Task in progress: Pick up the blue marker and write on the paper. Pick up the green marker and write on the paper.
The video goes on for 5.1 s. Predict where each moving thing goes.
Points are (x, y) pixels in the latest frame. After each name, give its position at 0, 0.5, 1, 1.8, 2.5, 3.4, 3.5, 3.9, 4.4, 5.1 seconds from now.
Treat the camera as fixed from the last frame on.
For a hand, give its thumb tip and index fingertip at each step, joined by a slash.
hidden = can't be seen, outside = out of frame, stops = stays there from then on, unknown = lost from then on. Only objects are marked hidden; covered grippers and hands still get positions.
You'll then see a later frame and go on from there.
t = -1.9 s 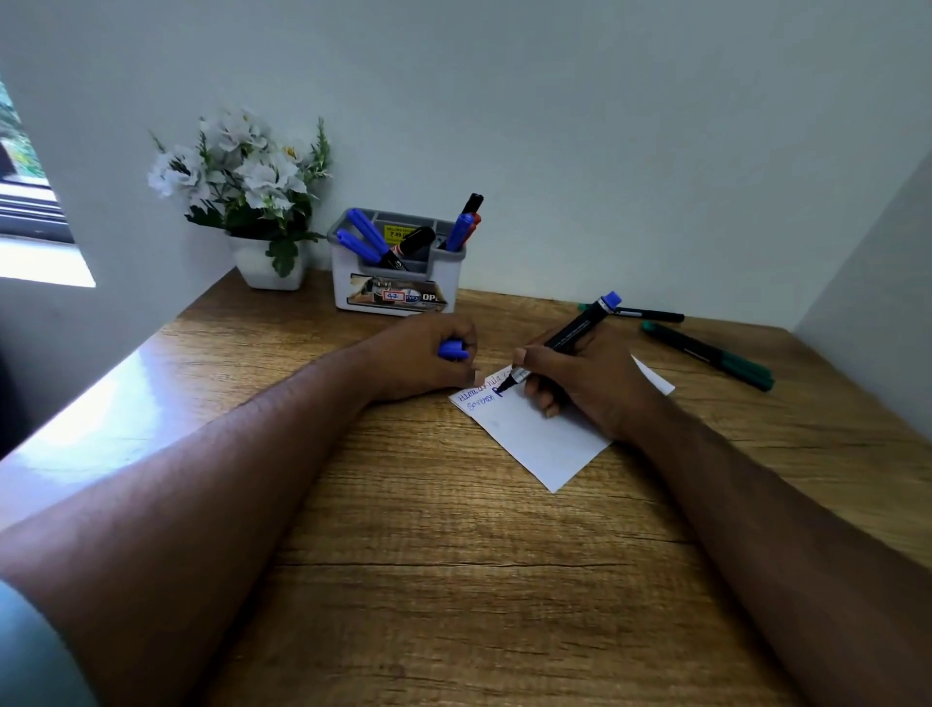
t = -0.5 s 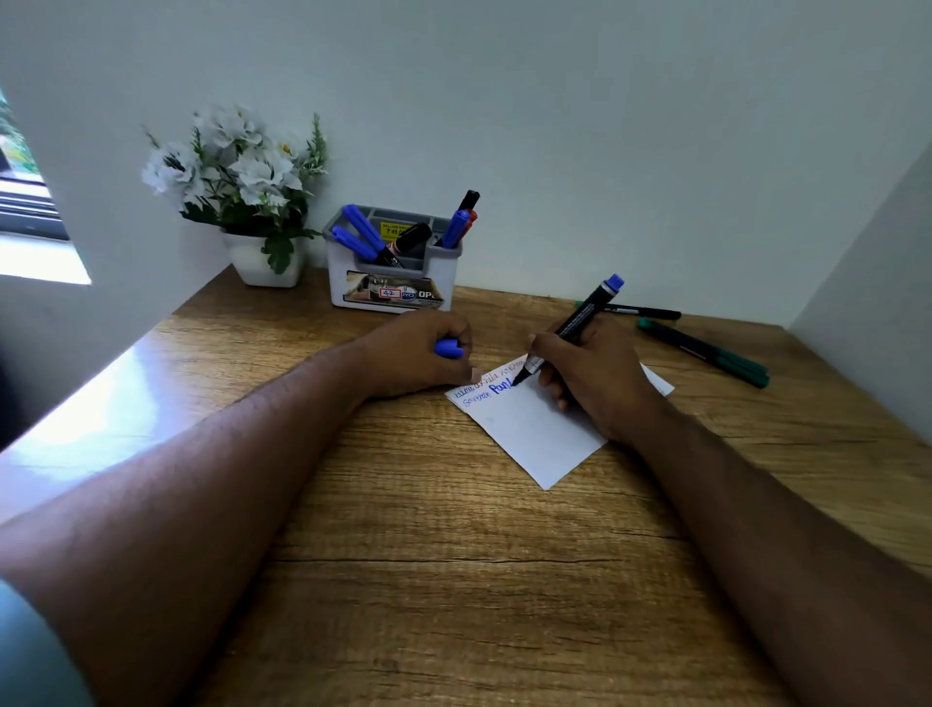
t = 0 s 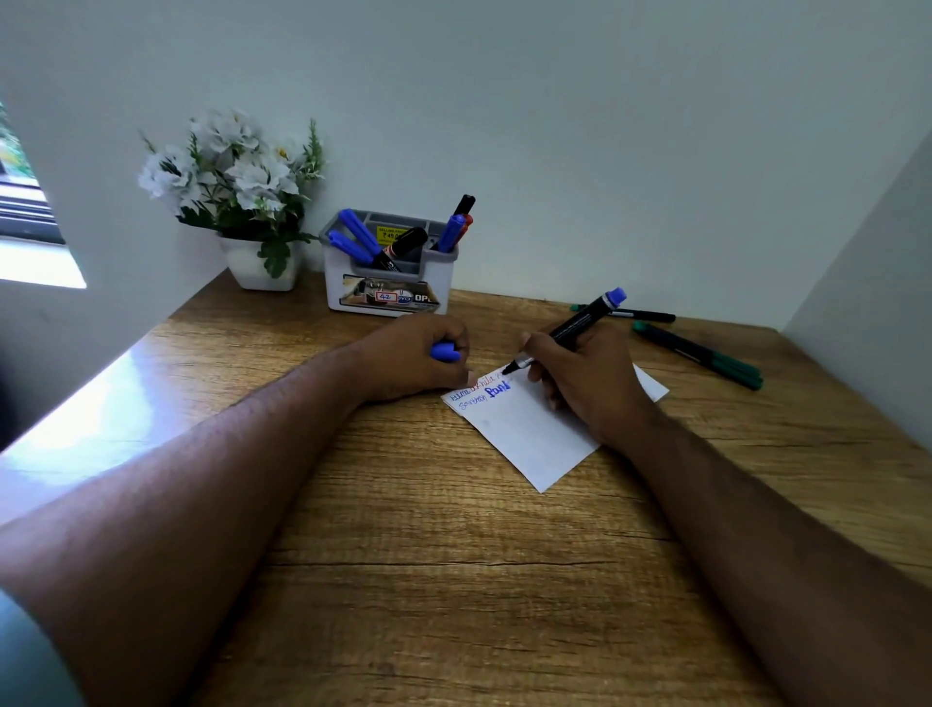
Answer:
blue marker with black barrel: (568, 329) (591, 300) (565, 303) (521, 225) (348, 182) (331, 223) stops
blue marker cap: (444, 351) hidden hidden (530, 171) (356, 157) (325, 209) stops
green marker with black barrel: (696, 354) (696, 354) (696, 354) (696, 354) hidden (682, 343) (677, 347) (594, 293) (603, 321) (582, 318)
green marker cap: (737, 373) (737, 373) (737, 373) (737, 373) hidden hidden hidden (532, 317) (506, 332) (467, 361)
left hand: (478, 378)/(466, 369) (486, 303)/(513, 309) (499, 317)/(489, 310) (423, 277)/(433, 286) (384, 276)/(391, 277) (509, 362)/(525, 346) (508, 361)/(522, 346) (526, 325)/(533, 275) (485, 327)/(506, 337) (487, 380)/(510, 362)
right hand: (526, 334)/(522, 360) (546, 290)/(544, 300) (526, 292)/(522, 308) (489, 303)/(514, 172) (337, 177)/(345, 110) (697, 361)/(674, 345) (687, 351)/(663, 334) (554, 299)/(575, 292) (564, 310)/(532, 332) (530, 334)/(525, 348)

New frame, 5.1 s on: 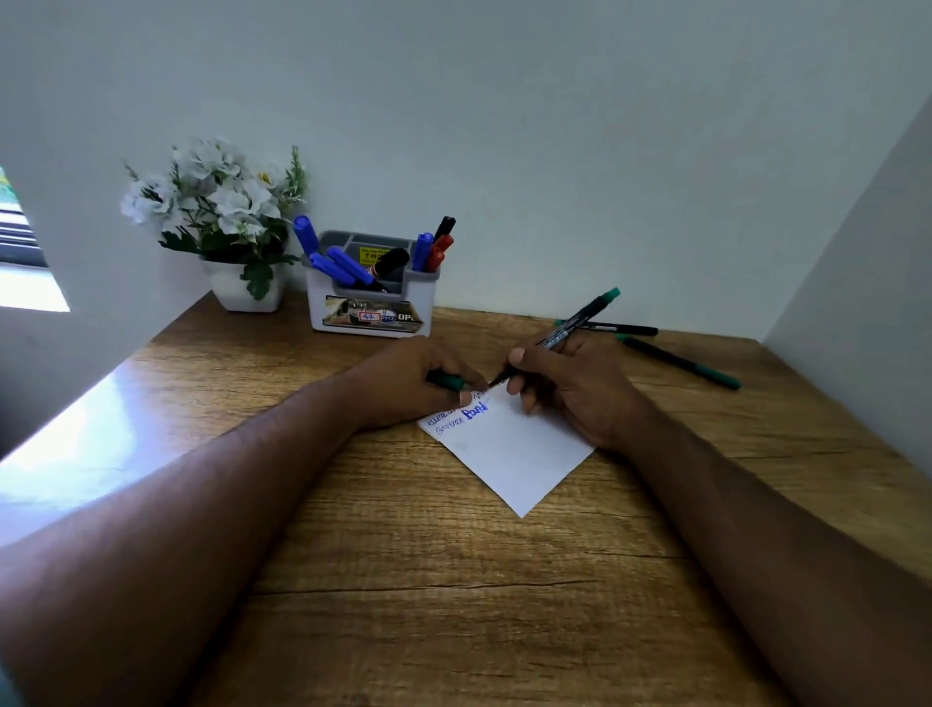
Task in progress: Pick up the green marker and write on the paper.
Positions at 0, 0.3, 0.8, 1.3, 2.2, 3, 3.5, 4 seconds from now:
left hand: (471, 397)/(493, 379) (476, 404)/(495, 388) (478, 401)/(495, 387) (476, 400)/(493, 387) (477, 401)/(494, 390) (476, 400)/(494, 389) (483, 400)/(497, 388) (476, 334)/(495, 338)
right hand: (511, 351)/(506, 366) (517, 359)/(515, 372) (508, 371)/(506, 382) (510, 369)/(510, 380) (518, 363)/(519, 374) (522, 362)/(520, 375) (530, 352)/(529, 365) (521, 329)/(522, 329)

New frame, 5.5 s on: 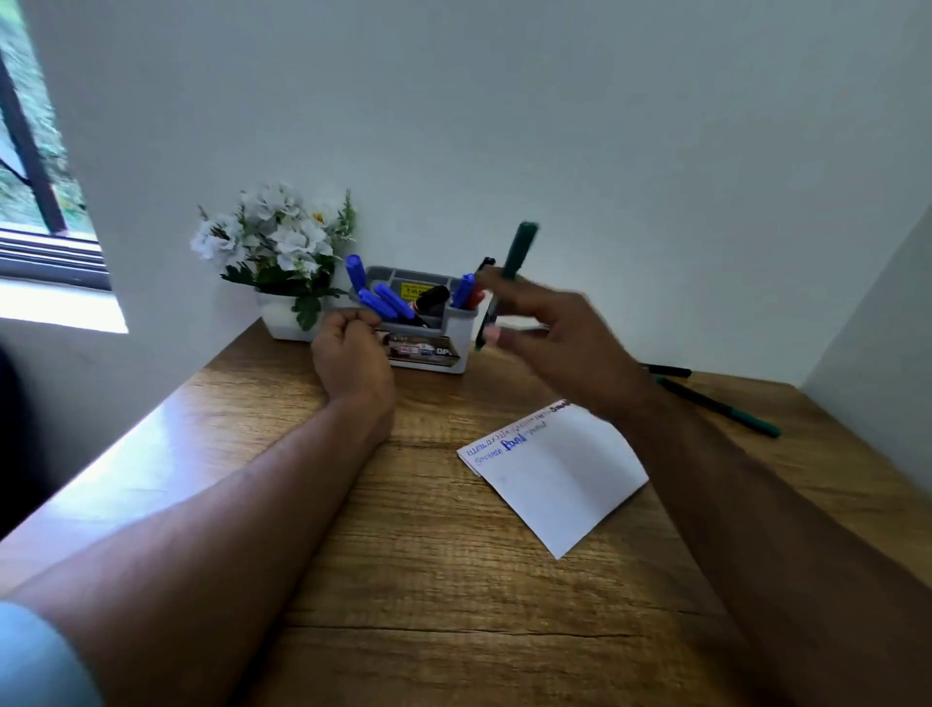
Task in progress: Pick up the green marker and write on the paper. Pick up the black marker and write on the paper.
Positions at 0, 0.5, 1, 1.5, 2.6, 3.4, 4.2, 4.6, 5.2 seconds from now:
green marker with black barrel: (505, 284) (397, 222) (379, 274) stops
green marker cap: (520, 246) (413, 188) (380, 262) stops
green marker with black barrel: (718, 407) (718, 407) (718, 407) (714, 404) (615, 372) (633, 381) (623, 381) (621, 382) (616, 385)
green marker cap: (757, 424) (757, 424) (757, 424) hidden (536, 381) (496, 395) (495, 416) stops
left hand: (367, 331)/(377, 315) (367, 322)/(377, 312) (466, 344)/(482, 340) (535, 404)/(546, 382) (547, 389)/(568, 371) (537, 391)/(520, 422) (542, 429)/(552, 414) stops
right hand: (494, 329)/(479, 271) (398, 209)/(402, 180) (444, 255)/(439, 268) (716, 418)/(719, 391) (569, 377)/(574, 383) (585, 389)/(589, 398) (575, 397)/(575, 407) (574, 394)/(571, 409) (569, 399)/(569, 413)

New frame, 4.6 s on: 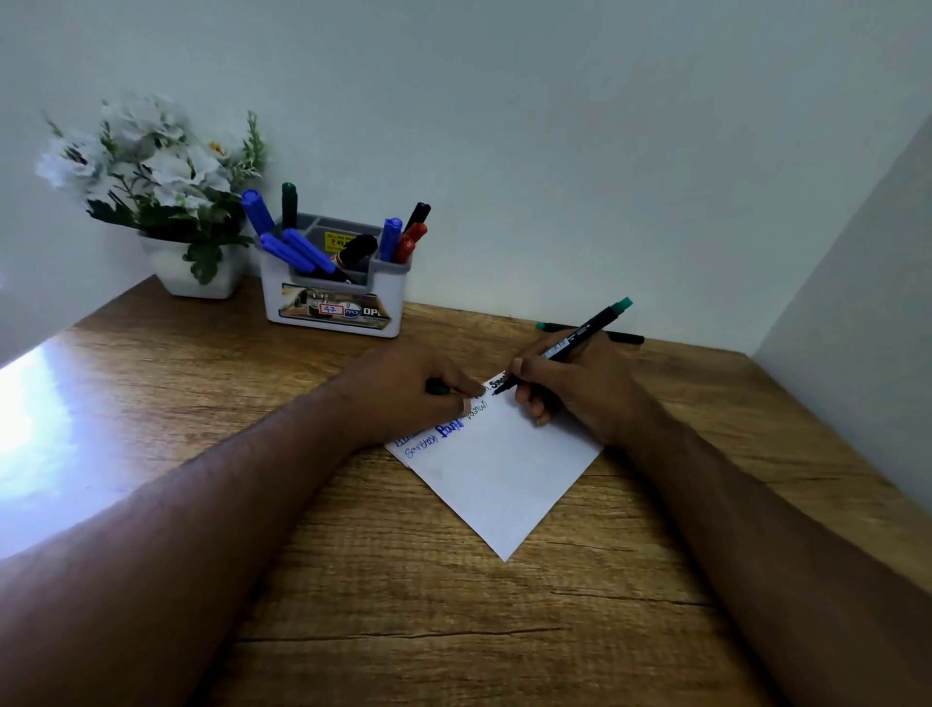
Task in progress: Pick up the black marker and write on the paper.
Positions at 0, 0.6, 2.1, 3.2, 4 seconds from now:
green marker with black barrel: (564, 346) (559, 348) (568, 342) (577, 335) (518, 337)
green marker cap: (437, 386) (436, 385) (437, 385) (439, 386) (454, 347)
left hand: (473, 399)/(487, 385) (470, 401)/(487, 384) (472, 398)/(488, 381) (472, 399)/(487, 381) (458, 319)/(486, 319)
right hand: (514, 359)/(511, 376) (510, 365)/(509, 380) (517, 357)/(518, 376) (533, 350)/(531, 368) (470, 342)/(481, 335)

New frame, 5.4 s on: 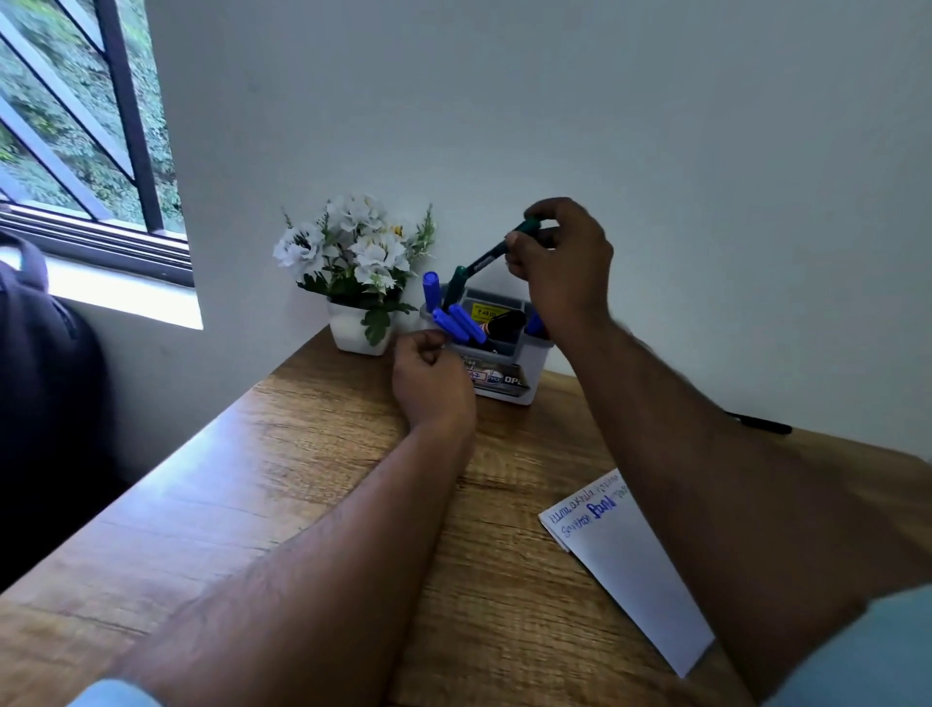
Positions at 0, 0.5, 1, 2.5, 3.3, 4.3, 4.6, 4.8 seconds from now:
green marker with black barrel: (499, 249) (456, 297) stops
green marker cap: (530, 226) (457, 293) stops
black marker with teal end: (754, 423) (754, 423) (713, 414) (825, 423) (733, 438) stops
black marker cap: (772, 427) (772, 427) hidden (598, 415) (573, 457) stops
left hand: (447, 353)/(448, 332) (512, 357)/(518, 352) (609, 440)/(618, 413) (618, 415)/(644, 410) (640, 495)/(643, 460) (638, 492)/(637, 456) stops
right hand: (517, 239)/(527, 217) (557, 258)/(549, 262) (732, 426)/(710, 404) (739, 388)/(706, 402) (663, 443)/(655, 459) stops

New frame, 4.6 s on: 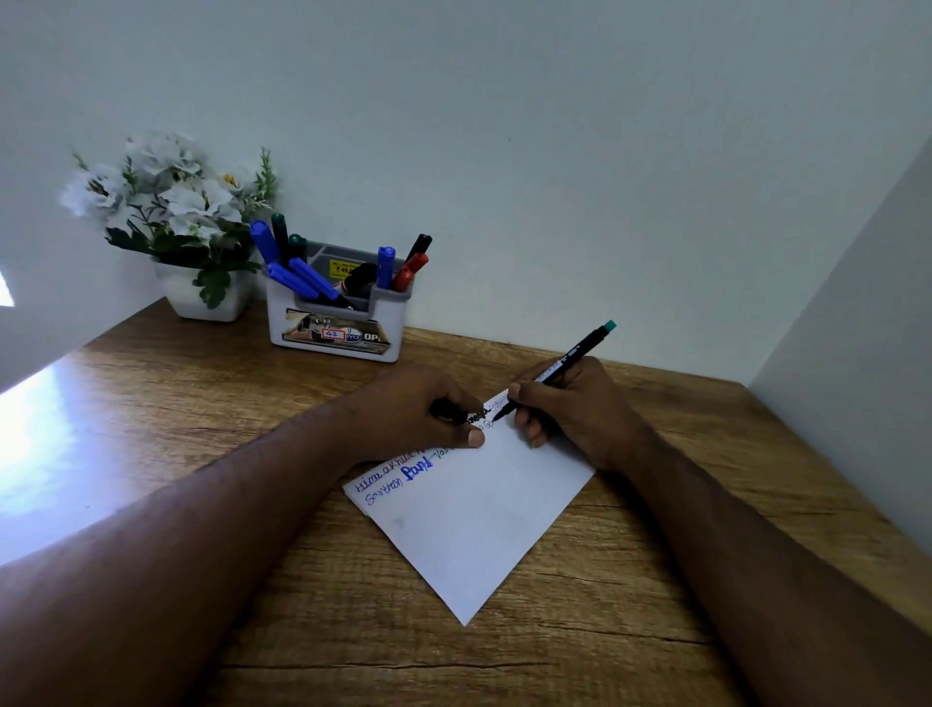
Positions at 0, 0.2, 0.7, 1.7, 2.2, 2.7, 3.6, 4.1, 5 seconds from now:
black marker with teal end: (555, 370) (556, 369) (559, 368) (563, 365) (566, 364) (572, 364) (564, 338) (507, 353) (392, 140)
black marker cap: (447, 411) (448, 410) (448, 410) (450, 411) (451, 411) (449, 411) (422, 344) (440, 362) (429, 83)
left hand: (485, 433)/(491, 400) (485, 434)/(490, 402) (485, 433)/(490, 401) (485, 432)/(489, 399) (486, 432)/(491, 400) (486, 430)/(491, 398) (459, 340)/(474, 346) (447, 336)/(461, 346) (276, 291)/(269, 280)
right hand: (510, 385)/(506, 402) (512, 386)/(509, 402) (518, 384)/(516, 399) (523, 380)/(521, 398) (526, 380)/(524, 397) (529, 374)/(527, 394) (524, 336)/(531, 339) (455, 354)/(458, 347) (377, 153)/(433, 61)

